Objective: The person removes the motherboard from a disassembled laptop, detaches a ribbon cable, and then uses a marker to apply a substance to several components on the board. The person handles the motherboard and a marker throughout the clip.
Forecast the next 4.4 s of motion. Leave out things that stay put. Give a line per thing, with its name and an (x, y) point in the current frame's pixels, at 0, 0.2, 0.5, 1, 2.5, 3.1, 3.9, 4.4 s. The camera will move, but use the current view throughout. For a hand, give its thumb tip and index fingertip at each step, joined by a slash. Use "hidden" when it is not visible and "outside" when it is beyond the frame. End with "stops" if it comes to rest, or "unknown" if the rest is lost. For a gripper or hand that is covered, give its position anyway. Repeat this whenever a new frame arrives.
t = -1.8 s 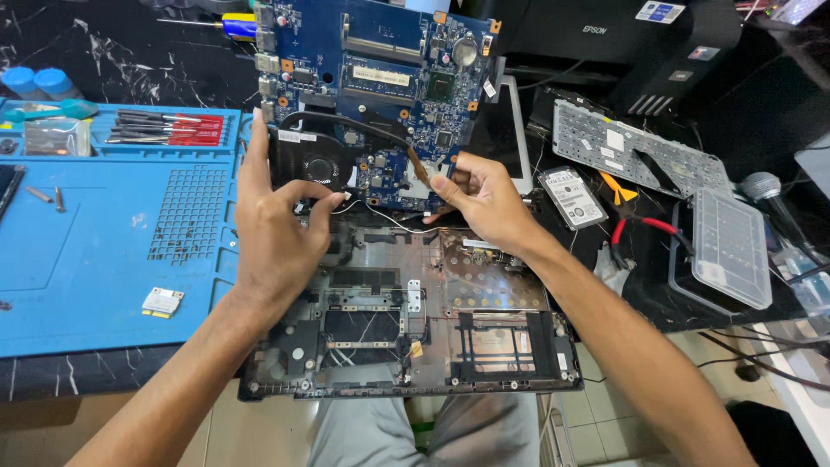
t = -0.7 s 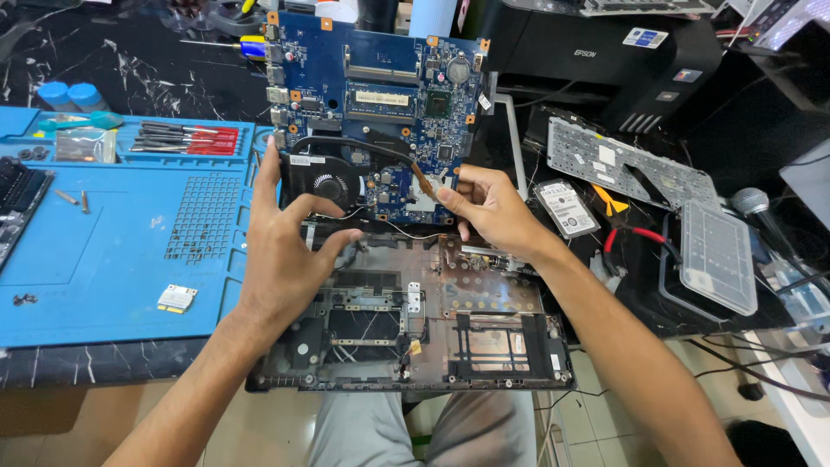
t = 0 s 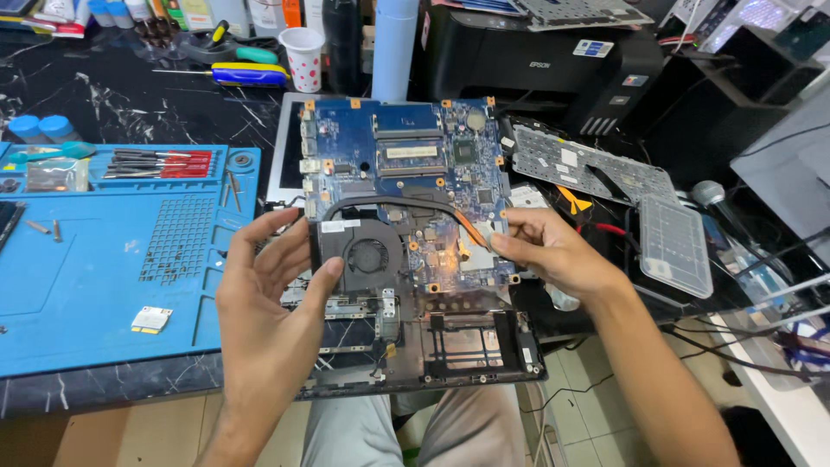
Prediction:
blue laptop motherboard with fan: (407, 192) (444, 216) (469, 218) (508, 185) (566, 212) (514, 178) (462, 211) (437, 241)
left hand: (337, 264)/(294, 218) (374, 279)/(341, 233) (405, 286)/(368, 238) (450, 248)/(391, 184) (445, 299)/(420, 245) (340, 168)/(310, 125) (418, 185)/(358, 98) (352, 247)/(327, 218)
right hand: (492, 242)/(527, 249) (529, 261)/(538, 271) (547, 277)/(535, 282) (555, 248)/(592, 278) (628, 282)/(605, 271) (563, 243)/(548, 238) (551, 257)/(527, 248) (524, 287)/(532, 305)

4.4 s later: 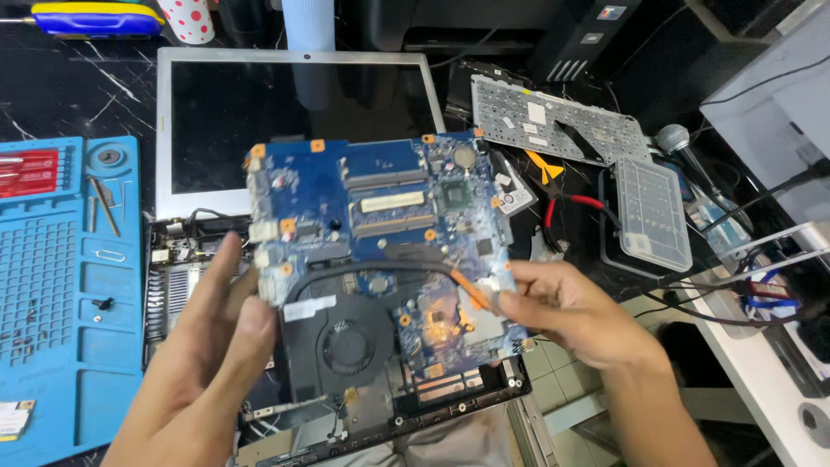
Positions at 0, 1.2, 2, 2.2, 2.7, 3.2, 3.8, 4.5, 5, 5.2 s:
blue laptop motherboard with fan: (383, 259) (308, 338) (292, 333) (283, 324) (284, 327) (286, 323) (283, 326) (289, 321) stops
black and white screwdriver: (477, 263) (477, 263) (477, 263) (477, 263) (477, 263) (477, 263) (477, 263) (458, 260) stops
left hand: (260, 297)/(228, 238) (192, 417)/(189, 353) (186, 383)/(173, 346) (184, 386)/(177, 347) (191, 378)/(180, 335) (195, 377)/(180, 340) (213, 412)/(183, 353) (323, 389)/(289, 334) (369, 350)/(357, 314) (447, 399)/(432, 320)
right hand: (496, 303)/(507, 323) (424, 352)/(431, 322) (396, 347)/(408, 323) (392, 340)/(408, 320) (394, 336)/(414, 314) (392, 332)/(412, 311) (399, 329)/(405, 304) (440, 275)/(443, 256) (445, 268)/(459, 261) (444, 266)/(455, 257)

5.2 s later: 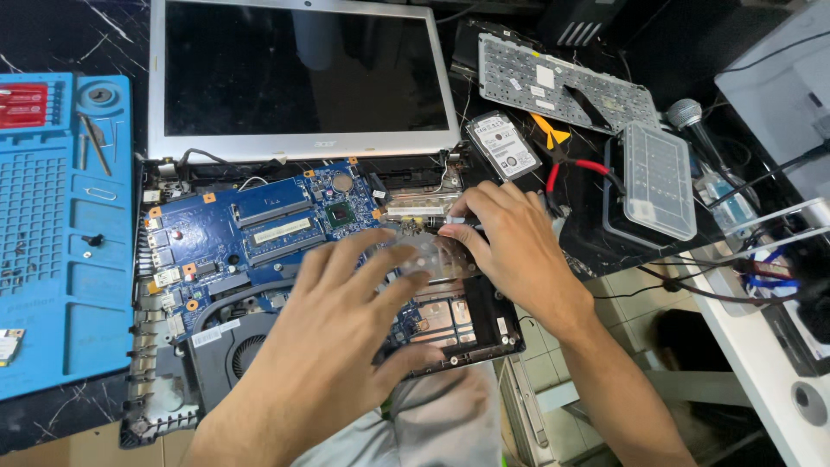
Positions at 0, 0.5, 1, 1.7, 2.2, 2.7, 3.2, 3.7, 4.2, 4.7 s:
black and white screwdriver: (464, 223) (482, 220) (488, 220) (481, 230) (448, 264) (457, 229) (464, 240) (446, 245) (454, 238) (440, 252)
left hand: (440, 355)/(428, 276) (424, 347)/(427, 298) (451, 371)/(444, 329) (408, 313)/(400, 264) (360, 283)/(373, 273) (351, 280)/(355, 288) (412, 395)/(349, 278) (388, 358)/(329, 279) (390, 355)/(285, 266) (378, 349)/(310, 279)
right hand: (443, 229)/(455, 221) (462, 226)/(471, 220) (476, 226)/(480, 217) (479, 234)/(478, 228) (438, 270)/(437, 264) (465, 216)/(483, 184) (454, 241)/(472, 200) (432, 246)/(458, 215) (447, 227)/(479, 213) (432, 256)/(461, 232)

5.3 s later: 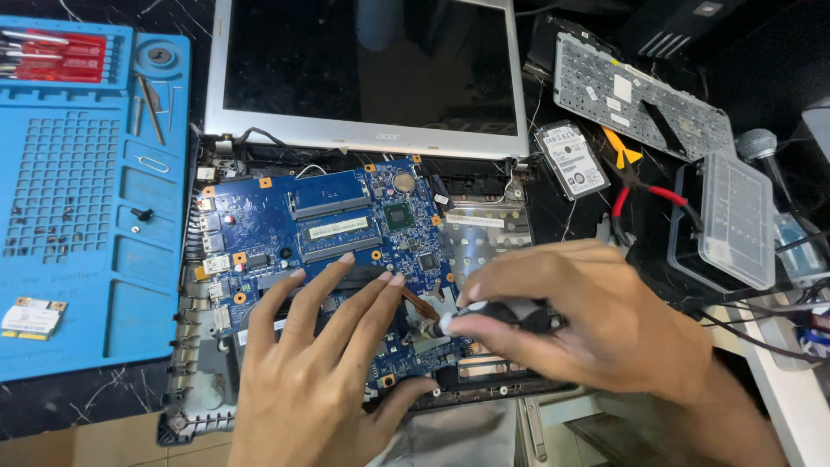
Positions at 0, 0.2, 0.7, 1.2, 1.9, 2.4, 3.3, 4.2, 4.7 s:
black and white screwdriver: (493, 315) (449, 326) (438, 330) (451, 323) (454, 340) (454, 327) (459, 339) (460, 329) (469, 325)
left hand: (439, 378)/(398, 280) (439, 376)/(396, 284) (437, 376)/(391, 292) (438, 375)/(396, 292) (440, 373)/(397, 321) (441, 374)/(398, 314) (447, 385)/(394, 321) (430, 369)/(393, 337) (433, 381)/(405, 335)
right hand: (459, 339)/(477, 286) (428, 345)/(435, 306) (423, 324)/(410, 293) (409, 356)/(446, 301) (455, 357)/(421, 333) (476, 345)/(424, 304) (433, 389)/(438, 318) (503, 348)/(449, 325) (472, 337)/(452, 310)

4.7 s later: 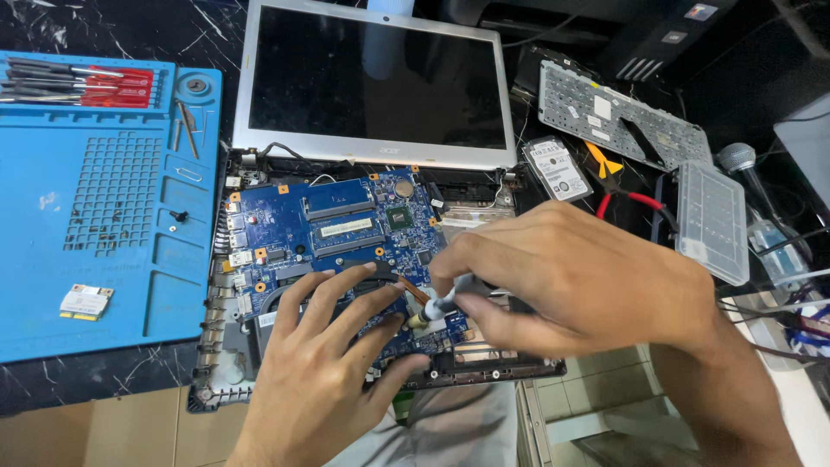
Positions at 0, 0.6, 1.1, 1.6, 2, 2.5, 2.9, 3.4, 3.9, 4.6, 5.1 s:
black and white screwdriver: (456, 293) (522, 255) (501, 280) (496, 283) (496, 282) (441, 316) (448, 300) (456, 294) (456, 293) (523, 234) (516, 234)
left hand: (430, 356)/(406, 318) (412, 333)/(409, 310) (448, 371)/(412, 321) (448, 372)/(411, 326) (448, 369)/(414, 323) (447, 385)/(404, 314) (447, 383)/(403, 317) (450, 382)/(409, 316) (449, 381)/(402, 318) (460, 387)/(422, 314) (457, 363)/(435, 309)
right hand: (460, 302)/(443, 280) (532, 258)/(554, 227) (506, 288)/(519, 265) (502, 293)/(514, 270) (500, 292)/(512, 270) (459, 319)/(426, 304) (448, 323)/(421, 284) (477, 320)/(434, 283) (493, 327)/(433, 287) (528, 233)/(548, 211) (513, 240)/(526, 215)

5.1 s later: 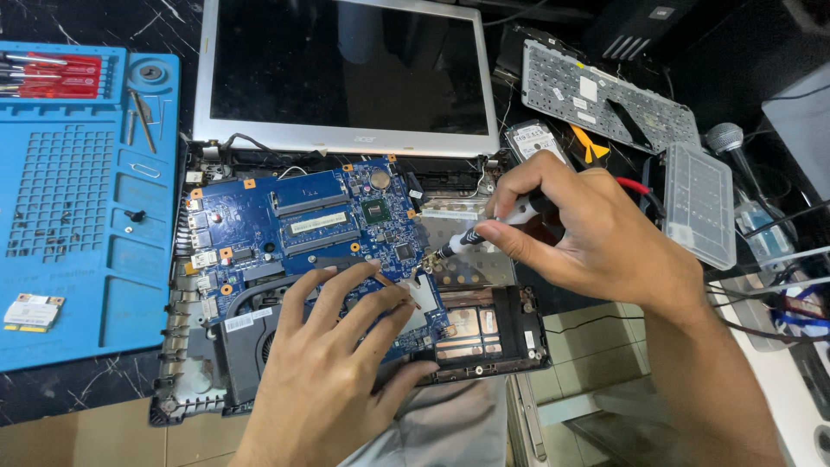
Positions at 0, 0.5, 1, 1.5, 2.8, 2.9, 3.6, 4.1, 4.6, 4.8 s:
black and white screwdriver: (493, 227) (472, 239) (450, 230) (463, 221) (461, 223) (462, 221) (465, 227) (459, 228) (466, 228) (470, 215)
left hand: (435, 363)/(412, 308) (433, 346)/(415, 308) stops
right hand: (489, 234)/(503, 207) (435, 253)/(446, 219) (429, 231)/(421, 207) (446, 220)/(442, 207) (435, 239)/(458, 212) (451, 223)/(449, 206) (452, 245)/(457, 219) (491, 262)/(457, 205) (503, 249)/(469, 223) (457, 205)/(465, 201)

